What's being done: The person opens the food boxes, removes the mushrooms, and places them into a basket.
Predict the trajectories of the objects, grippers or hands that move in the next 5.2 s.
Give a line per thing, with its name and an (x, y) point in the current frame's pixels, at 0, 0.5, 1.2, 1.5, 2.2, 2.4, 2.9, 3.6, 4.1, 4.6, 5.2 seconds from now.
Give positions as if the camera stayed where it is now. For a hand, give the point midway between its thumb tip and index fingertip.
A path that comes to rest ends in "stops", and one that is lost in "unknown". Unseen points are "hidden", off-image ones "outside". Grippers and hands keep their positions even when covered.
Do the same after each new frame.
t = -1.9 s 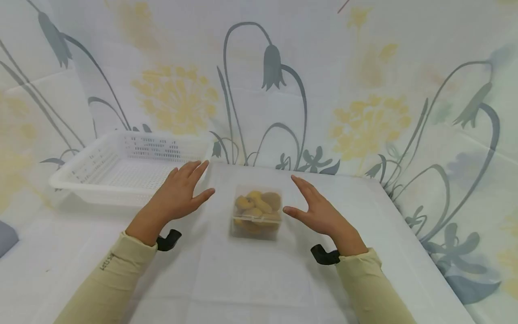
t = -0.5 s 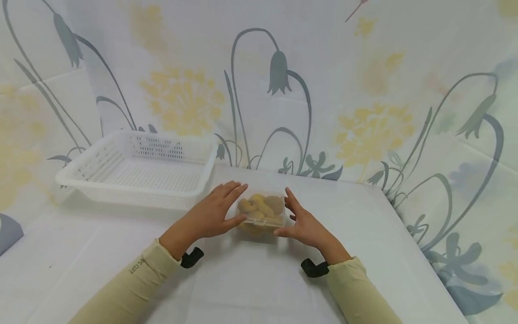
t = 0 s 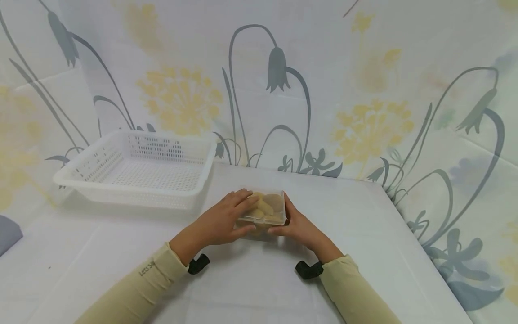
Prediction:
left hand: (258, 212) (260, 216) (263, 219) (263, 218) (264, 218) (264, 218) (263, 218) (263, 218) (259, 208) (249, 189) (244, 169)

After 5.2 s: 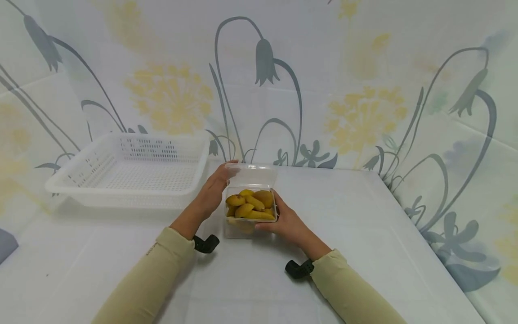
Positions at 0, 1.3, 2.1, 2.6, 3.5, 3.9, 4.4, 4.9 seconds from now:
left hand: (238, 165) (232, 166) (232, 166) (231, 161) (233, 171) (236, 179) (242, 190) (243, 196)

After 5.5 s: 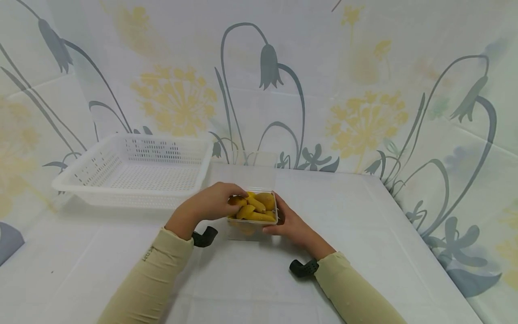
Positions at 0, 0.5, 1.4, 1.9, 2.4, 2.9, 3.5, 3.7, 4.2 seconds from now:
yellow mushroom: (239, 202) (240, 203) (235, 200) (231, 195) (224, 186) (204, 175) (183, 167) (177, 165) (172, 173)
left hand: (246, 202) (247, 203) (244, 193) (237, 185) (226, 174) (205, 162) (179, 152) (174, 151) (171, 158)

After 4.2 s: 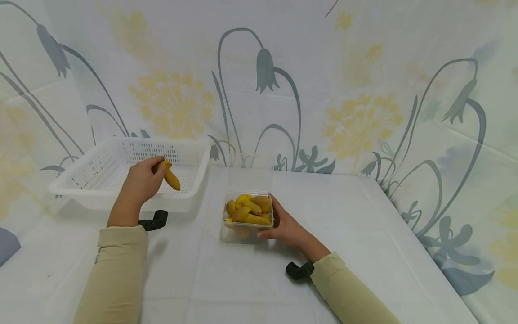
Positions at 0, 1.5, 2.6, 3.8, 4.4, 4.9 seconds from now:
yellow mushroom: (169, 176) (188, 182) stops
left hand: (168, 161) (177, 175) (208, 177) (235, 199) (244, 208) (248, 212)

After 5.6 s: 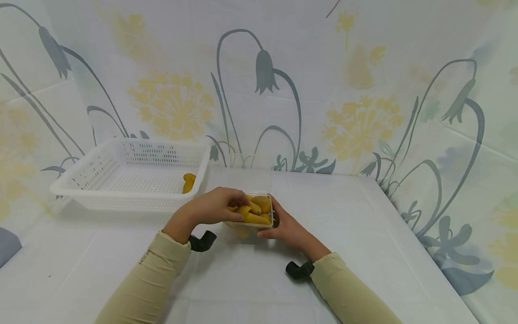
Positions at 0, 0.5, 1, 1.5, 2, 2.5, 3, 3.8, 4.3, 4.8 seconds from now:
yellow mushroom: (243, 212) (244, 212) (245, 206) (239, 202) (227, 192) (216, 183) (203, 175) (183, 173) (178, 177) (174, 186)
left hand: (250, 212) (248, 207) (243, 198) (236, 189) (226, 181) (213, 173) (200, 165) (180, 160) (174, 164) (173, 171)

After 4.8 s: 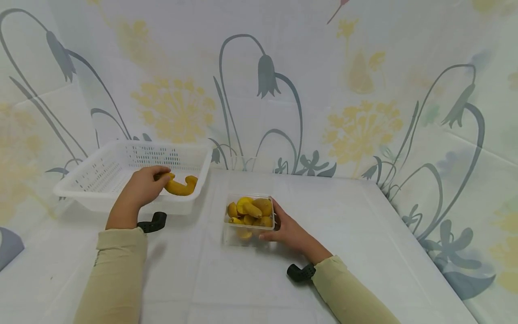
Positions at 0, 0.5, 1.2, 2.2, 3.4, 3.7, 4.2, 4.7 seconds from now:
left hand: (175, 173) (176, 180) (177, 185) (187, 179) (206, 180) (214, 183) (227, 190) (237, 197)

